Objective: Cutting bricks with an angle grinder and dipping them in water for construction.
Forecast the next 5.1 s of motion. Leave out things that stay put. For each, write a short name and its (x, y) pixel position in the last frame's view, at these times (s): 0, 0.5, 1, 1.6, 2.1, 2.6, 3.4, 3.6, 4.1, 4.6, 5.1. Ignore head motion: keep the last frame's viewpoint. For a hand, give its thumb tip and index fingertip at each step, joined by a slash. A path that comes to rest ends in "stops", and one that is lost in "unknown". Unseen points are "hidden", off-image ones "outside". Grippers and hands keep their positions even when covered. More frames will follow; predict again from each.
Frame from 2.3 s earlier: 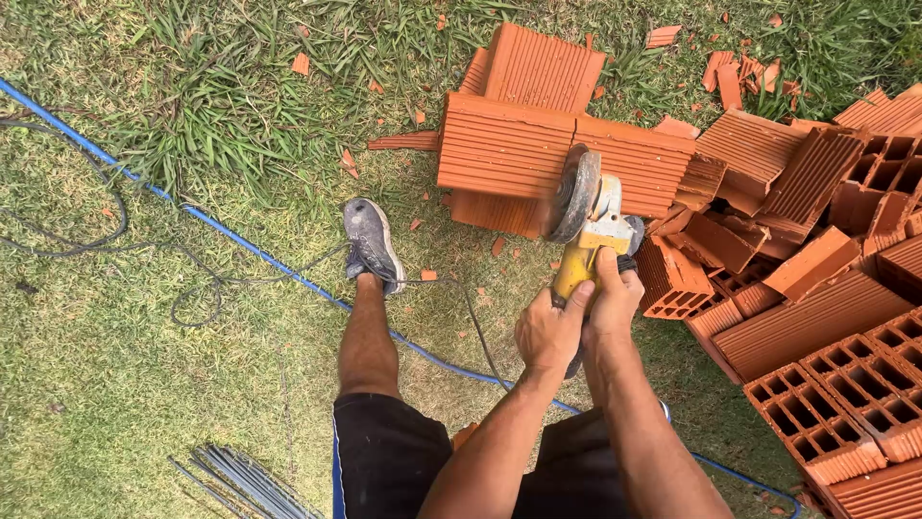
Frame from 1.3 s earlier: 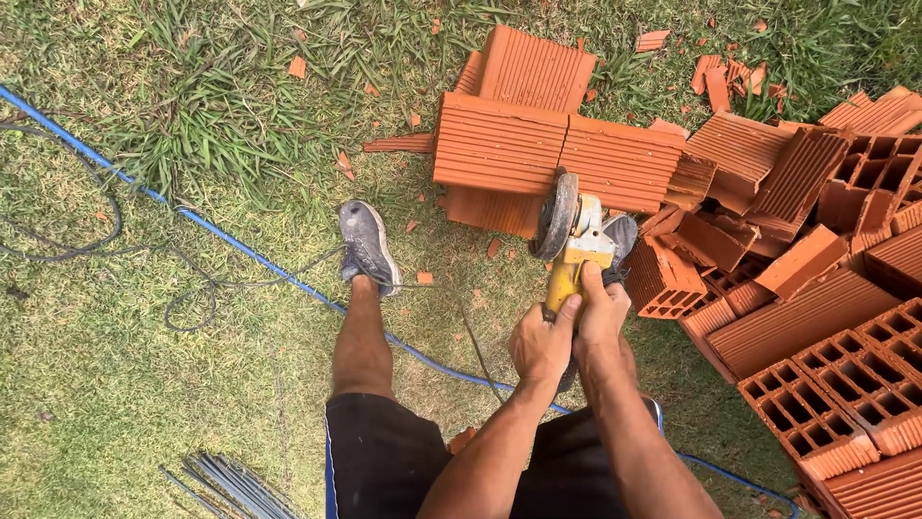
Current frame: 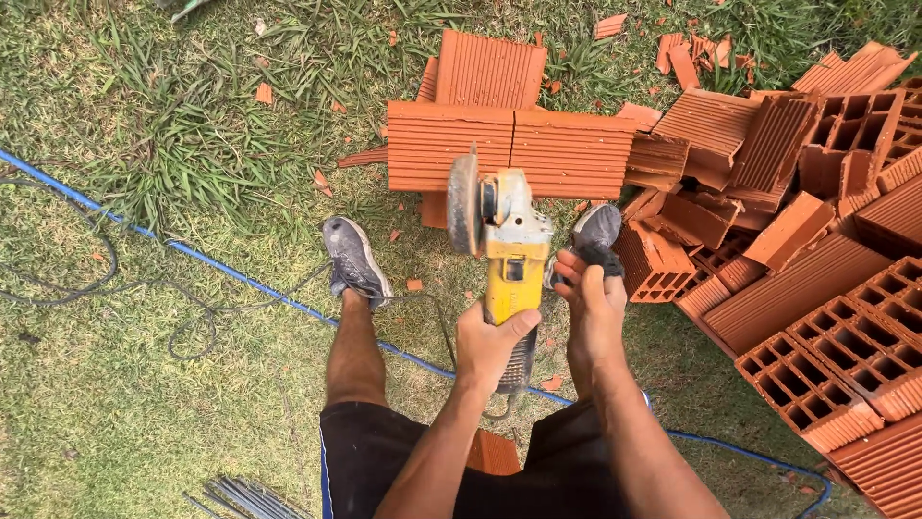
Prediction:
yellow angle grinder: (514, 259) (310, 86) (354, 100) (348, 114) (359, 97) (404, 164) (527, 296) (541, 284) (548, 251) (542, 246) (539, 262)
large ribbed clay brick: (511, 148) (518, 152) (522, 156) (508, 177) (507, 185) (513, 154) (501, 140) stops
small black grip piece: (601, 259) (650, 174) (648, 158) (636, 171) (623, 160) (629, 88) hidden hidden hidden hidden hidden
left hand: (542, 312)/(515, 309) (352, 123)/(349, 141) (394, 127)/(395, 145) (375, 152)/(388, 165) (390, 129)/(391, 156) (424, 215)/(414, 212) (536, 352)/(496, 343) (549, 340)/(513, 332) (552, 289)/(530, 309) (554, 283)/(528, 306) (546, 299)/(523, 319)
right hand: (596, 259)/(583, 249) (633, 165)/(639, 176) (630, 141)/(628, 150) (608, 168)/(612, 168) (597, 146)/(597, 163) (602, 66)/(620, 118) (512, 295)/(517, 302) (534, 279)/(534, 278) (562, 244)/(555, 263) (555, 235)/(536, 246) (555, 248)/(537, 260)

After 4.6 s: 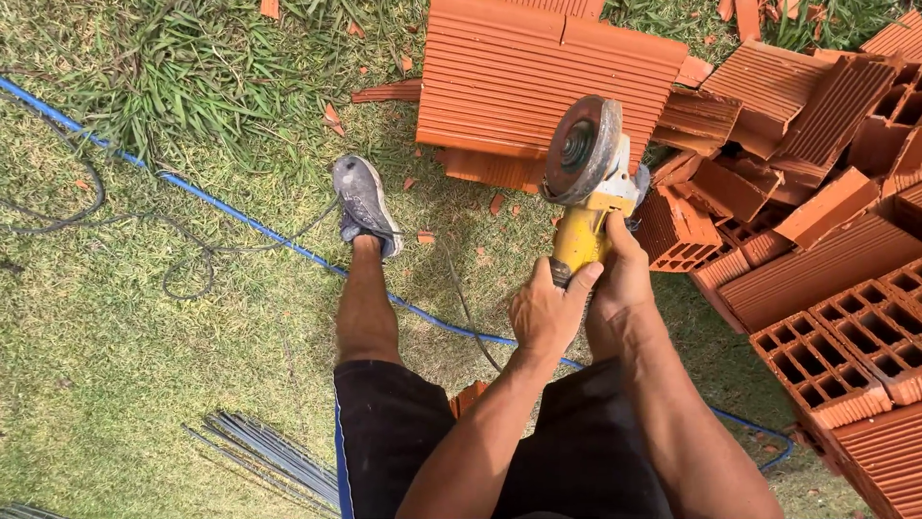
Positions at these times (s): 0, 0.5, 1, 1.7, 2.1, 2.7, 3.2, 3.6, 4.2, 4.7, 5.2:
yellow angle grinder: (586, 216) (576, 231) (561, 250) (605, 127) (600, 124) (598, 118) (594, 131) (589, 146) (578, 179) (570, 198) (566, 214)
left hand: (597, 257)/(561, 278) (584, 273)/(553, 290) (565, 293)/(542, 312) (612, 174)/(580, 207) (606, 167)/(578, 202) (605, 162)/(579, 197) (599, 174)/(575, 211) (593, 190)/(569, 223) (583, 221)/(561, 250) (573, 236)/(552, 254) (566, 257)/(549, 281)
right hand: (606, 205)/(579, 215) (596, 218)/(572, 229) (566, 237)/(562, 264) (633, 105)/(601, 125) (628, 103)/(599, 124) (623, 95)/(599, 117) (618, 111)/(593, 132) (609, 127)/(589, 146) (601, 160)/(577, 178) (586, 183)/(568, 198) (571, 204)/(555, 213)

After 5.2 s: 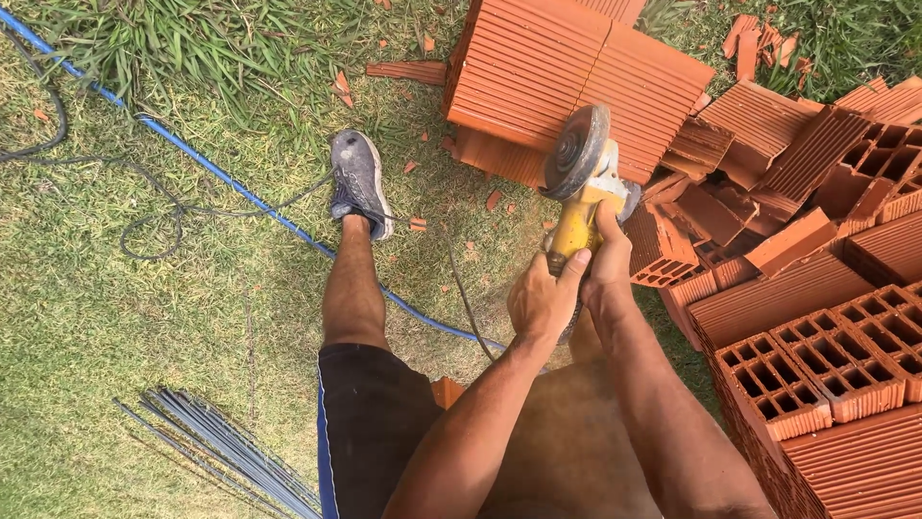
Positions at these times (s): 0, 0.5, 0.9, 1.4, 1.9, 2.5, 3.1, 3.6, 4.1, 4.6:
yellow angle grinder: (585, 206) (575, 211) (575, 209) (573, 211) (577, 202) (585, 187) (592, 178) (598, 159) (612, 138) (617, 123)
left hand: (585, 247)/(558, 271) (575, 247)/(551, 272) (574, 244)/(552, 274) (573, 246)/(550, 276) (579, 239)/(554, 270) (591, 222)/(563, 255) (598, 213)/(569, 247) (605, 195)/(575, 232) (619, 174)/(586, 215) (630, 157)/(594, 200)
right hand: (592, 197)/(569, 206) (587, 197)/(567, 210) (586, 194)/(568, 211) (586, 201)/(568, 216) (594, 192)/(573, 207) (605, 170)/(583, 185) (612, 166)/(591, 181) (622, 148)/(597, 166) (629, 126)/(604, 147) (640, 110)/(615, 132)

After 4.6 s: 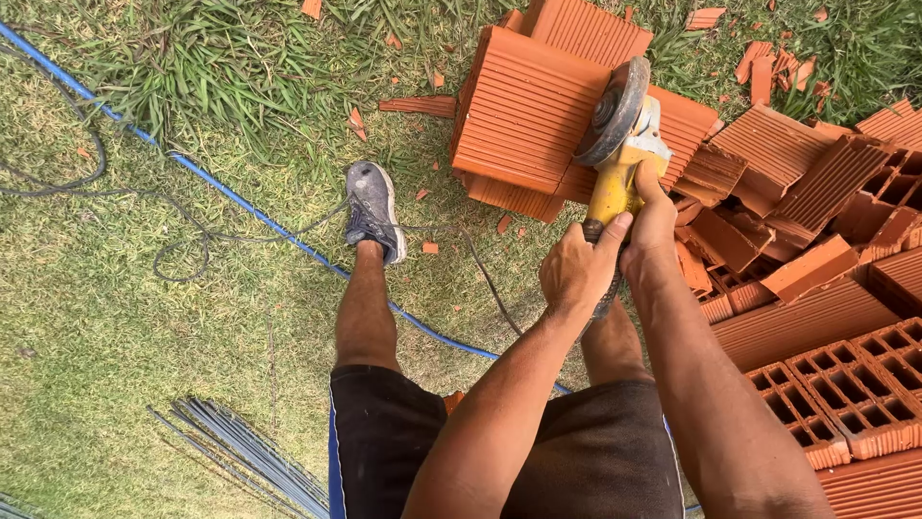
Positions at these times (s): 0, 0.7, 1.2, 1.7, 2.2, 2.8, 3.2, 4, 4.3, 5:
yellow angle grinder: (617, 169) (622, 156) (599, 205) (577, 241) (557, 271) (661, 270) (699, 228) (711, 241) (748, 235) (702, 329)
large ribbed clay brick: (583, 125) (583, 125) (583, 125) (583, 125) (583, 125) (583, 125) (576, 132) (575, 158) (580, 169) (619, 144)
left hand: (626, 209)/(594, 244) (632, 195)/(599, 231) (603, 239)/(580, 270) (580, 278)/(556, 303) (558, 306)/(542, 332) (561, 275)/(532, 261) (478, 117)/(445, 104) (487, 138)/(468, 162) (500, 111)/(480, 137) (572, 117)/(531, 78)
right hand: (640, 154)/(618, 171) (643, 139)/(626, 158) (609, 183)/(598, 203) (579, 222)/(576, 240) (545, 255)/(553, 278) (655, 272)/(635, 266) (702, 221)/(683, 218) (721, 250)/(684, 228) (759, 240)/(718, 222) (703, 340)/(693, 305)

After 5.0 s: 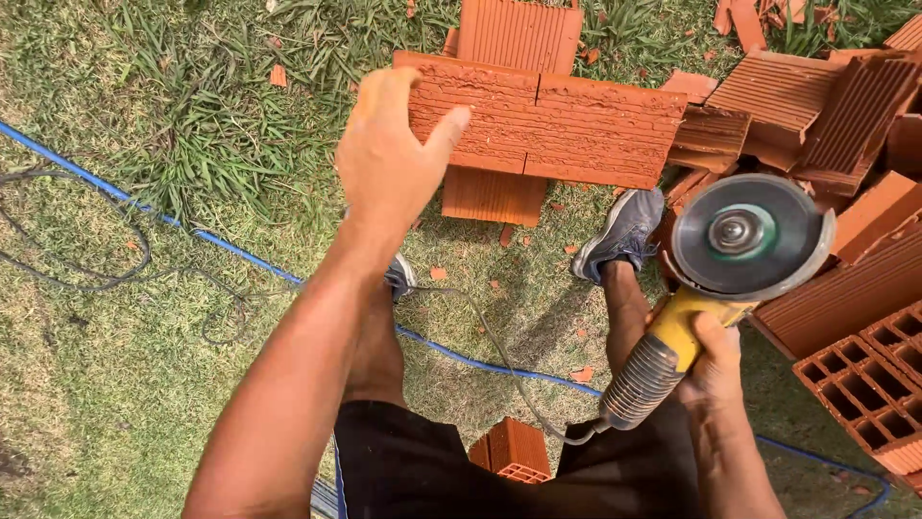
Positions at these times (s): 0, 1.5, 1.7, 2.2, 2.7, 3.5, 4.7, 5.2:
yellow angle grinder: (700, 307) (603, 230) (597, 231) (611, 251) (649, 230) (679, 228) (681, 243) (612, 223)
left hand: (463, 109)/(415, 81) (606, 289)/(563, 304) (607, 290)/(568, 303) (490, 300)/(501, 268) (445, 313)/(505, 265) (591, 457)/(559, 392) (574, 408)/(532, 319) (601, 304)/(564, 303)
right hand: (698, 319)/(689, 281) (631, 231)/(598, 219) (627, 231)/(614, 228) (658, 249)/(614, 226) (697, 245)/(612, 232) (706, 245)/(632, 236) (733, 256)/(638, 274) (627, 229)/(598, 218)

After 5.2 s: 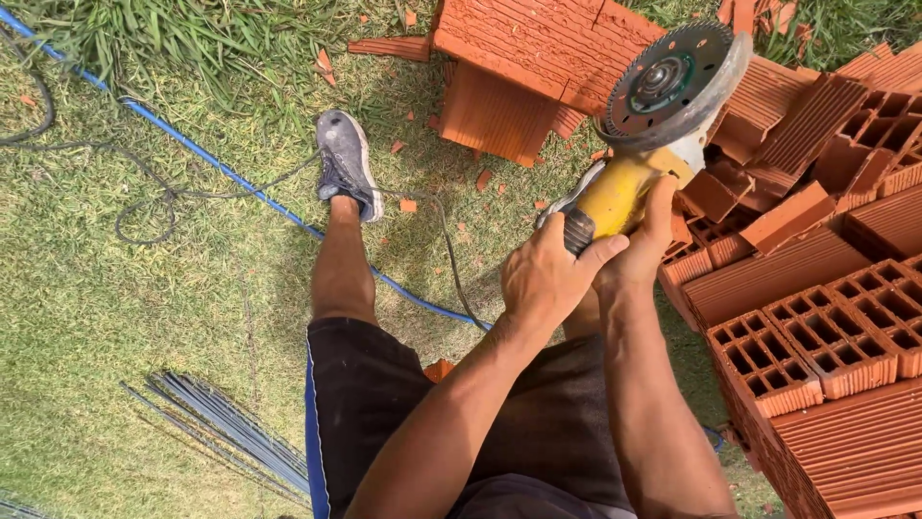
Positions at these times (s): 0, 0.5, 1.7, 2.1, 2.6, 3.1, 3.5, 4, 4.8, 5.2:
yellow angle grinder: (638, 166) (598, 184) (563, 213) (586, 210) (581, 195) (581, 191) (580, 185) (585, 173) (595, 147) (595, 143)
small black grip piece: hidden hidden hidden (628, 225) (625, 213) (624, 209) (621, 202) (625, 190) (637, 165) (635, 163)
left hand: (620, 236)/(570, 237) (580, 231)/(555, 252) (575, 254)/(538, 273) (591, 250)/(551, 272) (586, 235)/(551, 258) (587, 228)/(551, 253) (586, 224)/(550, 250) (591, 213)/(552, 240) (604, 184)/(567, 217) (603, 180)/(566, 218)
right hand: (655, 172)/(617, 162) (618, 173)/(623, 184) (584, 212)/(576, 238) (606, 195)/(594, 229) (601, 184)/(592, 214) (604, 179)/(598, 213) (599, 176)/(594, 209) (604, 166)/(593, 192) (617, 142)/(599, 162) (616, 138)/(600, 153)

